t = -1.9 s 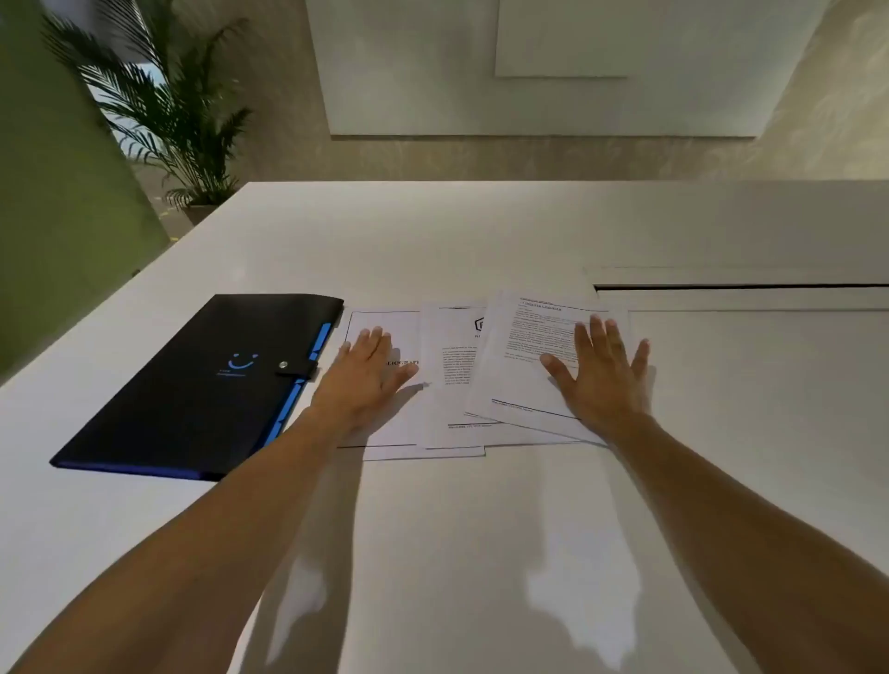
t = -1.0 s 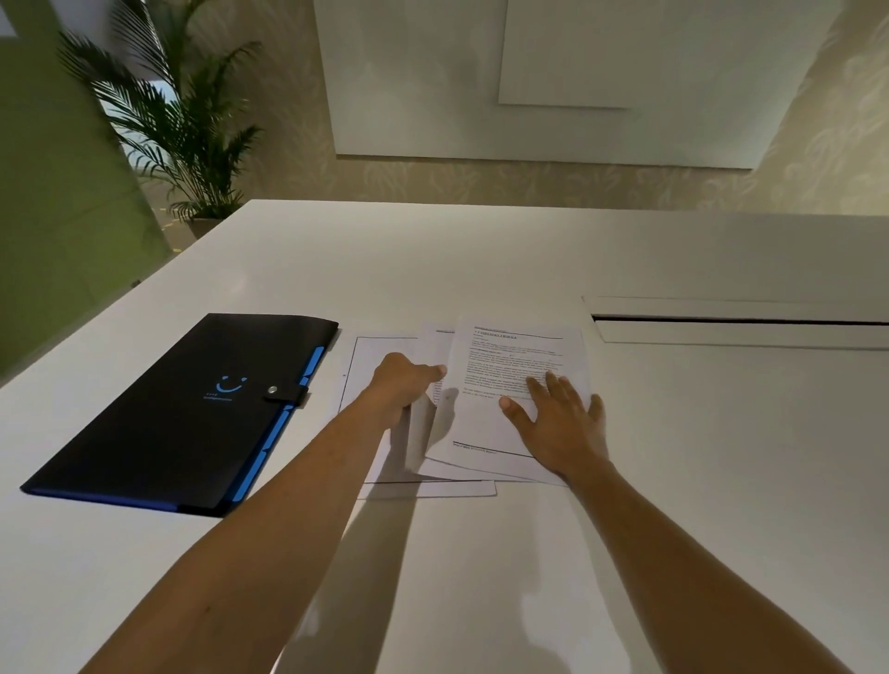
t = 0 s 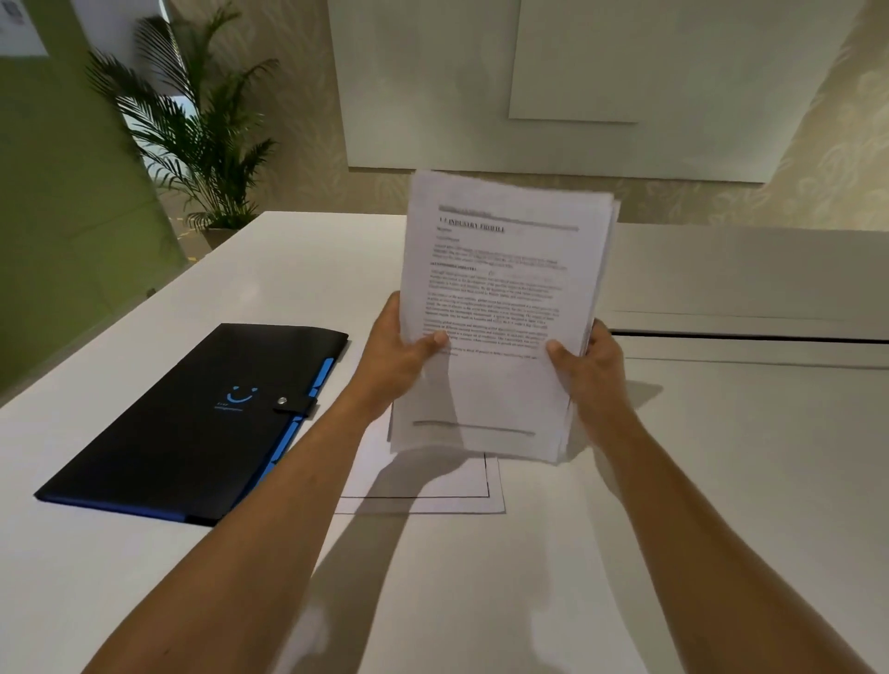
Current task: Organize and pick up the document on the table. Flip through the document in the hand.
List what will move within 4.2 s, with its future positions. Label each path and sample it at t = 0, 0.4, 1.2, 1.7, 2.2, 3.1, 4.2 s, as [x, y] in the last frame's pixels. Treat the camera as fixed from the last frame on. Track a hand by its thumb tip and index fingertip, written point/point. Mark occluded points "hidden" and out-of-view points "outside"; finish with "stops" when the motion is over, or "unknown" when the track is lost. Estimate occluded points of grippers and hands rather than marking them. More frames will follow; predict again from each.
stack of printed white papers: [497, 320] [478, 321] [493, 387] [465, 427] [460, 431] [464, 417] [484, 326]
left hand: [449, 328]/[428, 295] [428, 318]/[396, 287] [360, 392]/[337, 373] [395, 382]/[371, 384] [413, 396]/[386, 394] [419, 386]/[412, 369] [424, 329]/[400, 294]
right hand: [547, 343]/[557, 325] [527, 348]/[553, 315] [540, 391]/[532, 369] [510, 406]/[517, 397] [500, 412]/[516, 406] [512, 408]/[524, 404] [533, 351]/[552, 314]

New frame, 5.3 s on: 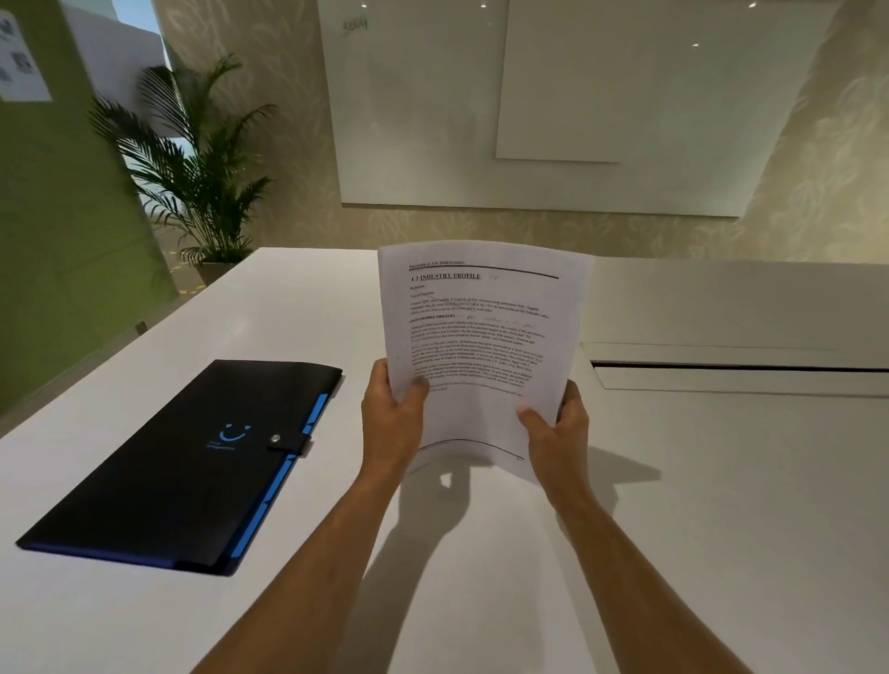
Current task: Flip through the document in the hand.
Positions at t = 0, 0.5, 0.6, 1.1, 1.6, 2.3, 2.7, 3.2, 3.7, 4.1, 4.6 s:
stack of printed white papers: [479, 361] [474, 336] [471, 340] [508, 378] [497, 364] [485, 384] [482, 383] [512, 338] [466, 359] [480, 356] [474, 363]
left hand: [423, 374]/[410, 355] [432, 376]/[407, 352] [434, 383]/[407, 359] [381, 366]/[325, 340] [399, 342]/[384, 322] [396, 385]/[384, 357] [394, 379]/[384, 356] [382, 358]/[384, 367] [429, 351]/[413, 335] [426, 331]/[426, 316] [422, 367]/[387, 341]
right hand: [518, 409]/[534, 382] [523, 419]/[536, 391] [523, 414]/[536, 388] [579, 397]/[578, 383] [571, 366]/[579, 345] [562, 403]/[565, 379] [557, 395]/[569, 370] [570, 388]/[580, 370] [516, 423]/[526, 398] [530, 384]/[547, 344] [523, 392]/[542, 358]

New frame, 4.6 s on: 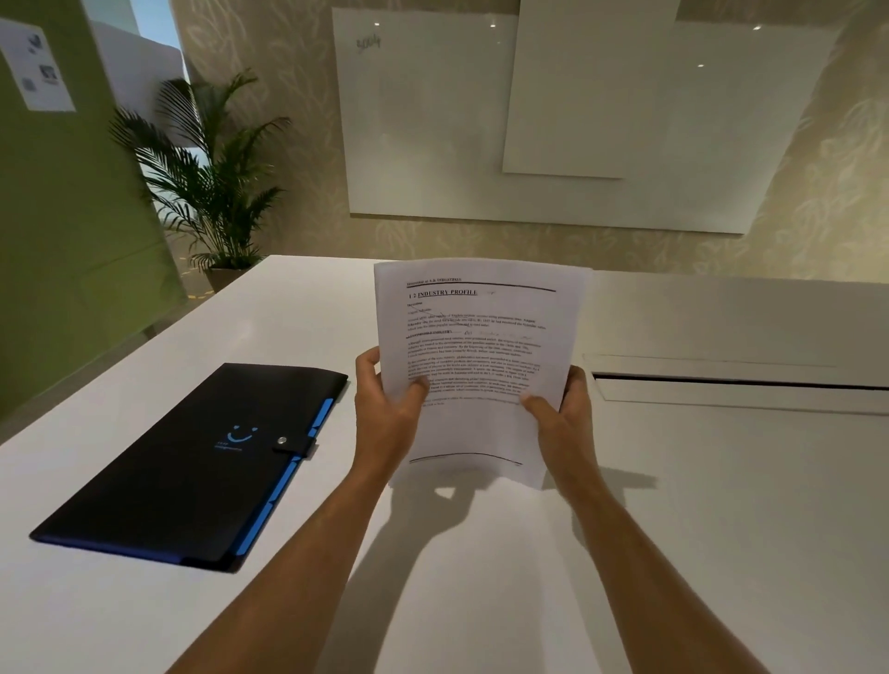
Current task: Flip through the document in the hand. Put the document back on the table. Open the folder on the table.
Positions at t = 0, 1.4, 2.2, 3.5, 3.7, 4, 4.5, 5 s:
stack of printed white papers: [476, 371] [472, 466] stops
black and blue smiley folder: [204, 459] [204, 459] [211, 455] [252, 451] [251, 451] [249, 452] [260, 440] [276, 430]
left hand: [427, 374]/[393, 348] [435, 442]/[404, 414] [282, 434]/[285, 413] [330, 447]/[308, 421] [322, 431]/[307, 430] [341, 437]/[317, 424] [343, 415]/[341, 396] [357, 423]/[316, 368]
right hand: [523, 400]/[542, 367] [512, 454]/[526, 447] [333, 433]/[344, 415] [327, 449]/[325, 426] [330, 427]/[338, 412] [359, 419]/[367, 404] [381, 417]/[379, 405] [395, 399]/[391, 387]

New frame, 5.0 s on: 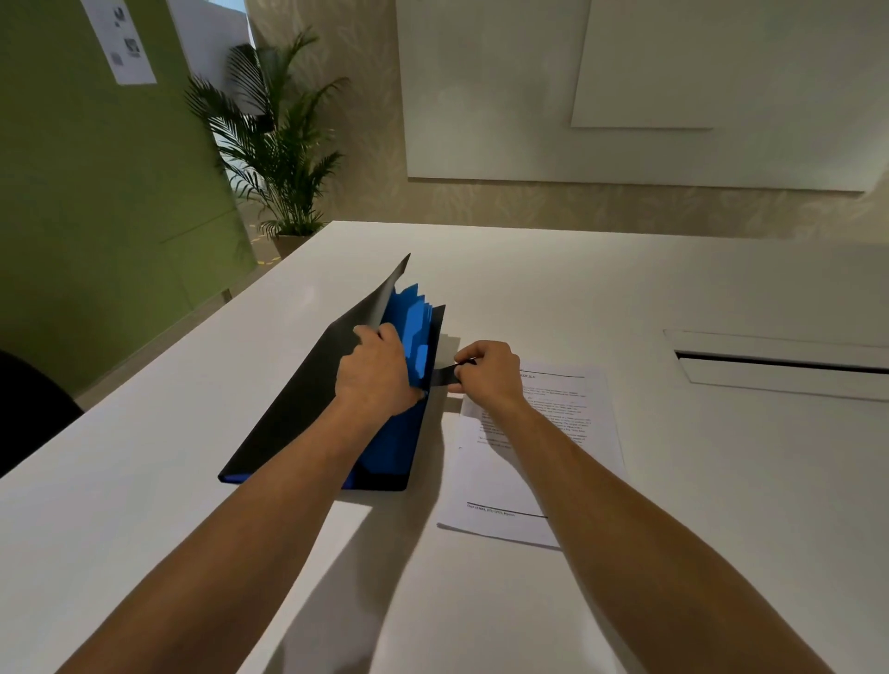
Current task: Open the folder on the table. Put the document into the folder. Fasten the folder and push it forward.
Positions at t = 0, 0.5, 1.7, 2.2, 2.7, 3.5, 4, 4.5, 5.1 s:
stack of printed white papers: [535, 445] [535, 445] [534, 447] [533, 448] [579, 359] [529, 401] [547, 491] hidden hidden
black and blue smiley folder: [344, 396] [355, 397] [357, 404] [355, 406] [372, 404] [435, 409] [483, 417] [486, 421] [492, 424]
left hand: [421, 393]/[381, 335] [396, 367]/[402, 313] [466, 424]/[421, 394] [466, 425]/[420, 393] [435, 397]/[427, 385] [508, 386]/[497, 375] [544, 376]/[535, 361] [570, 415]/[568, 368] [556, 427]/[545, 401]
right hand: [460, 370]/[455, 358] [459, 372]/[463, 361] [601, 428]/[607, 439] [587, 439]/[595, 420] [629, 364]/[643, 337] [532, 367]/[543, 350] [507, 398]/[521, 380] [593, 410]/[608, 381] [567, 424]/[557, 405]

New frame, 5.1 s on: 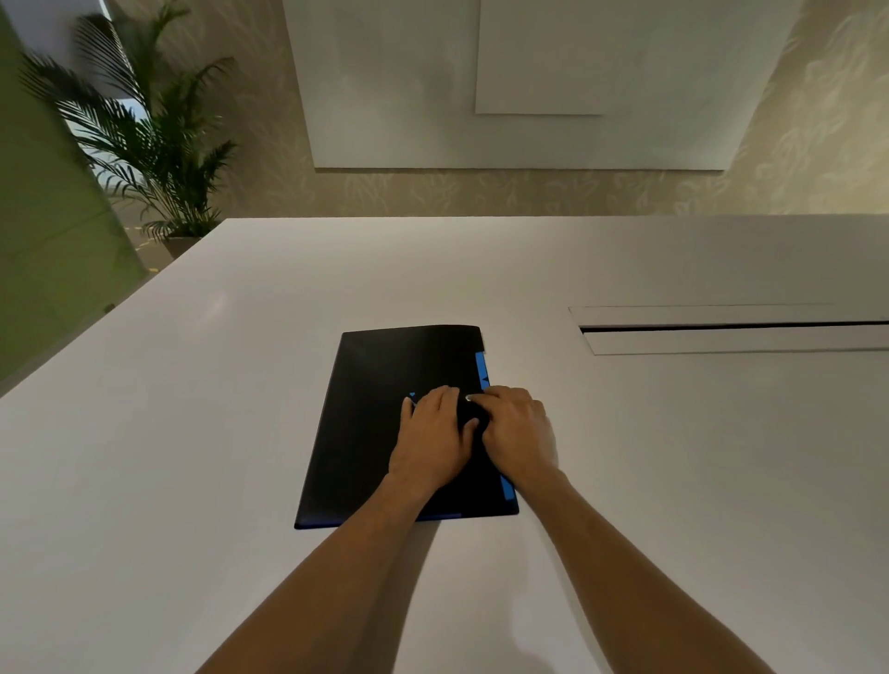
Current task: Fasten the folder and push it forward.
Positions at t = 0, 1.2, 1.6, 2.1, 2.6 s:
black and blue smiley folder: [408, 422] [412, 421] [422, 415] [482, 337] [528, 265]
left hand: [473, 415]/[462, 391] [374, 409]/[334, 394] [349, 408]/[337, 390] [417, 335]/[402, 319] [482, 279]/[465, 266]
right hand: [484, 411]/[473, 393] [476, 430]/[506, 426] [487, 431]/[502, 411] [545, 378]/[558, 340] [570, 294]/[584, 270]

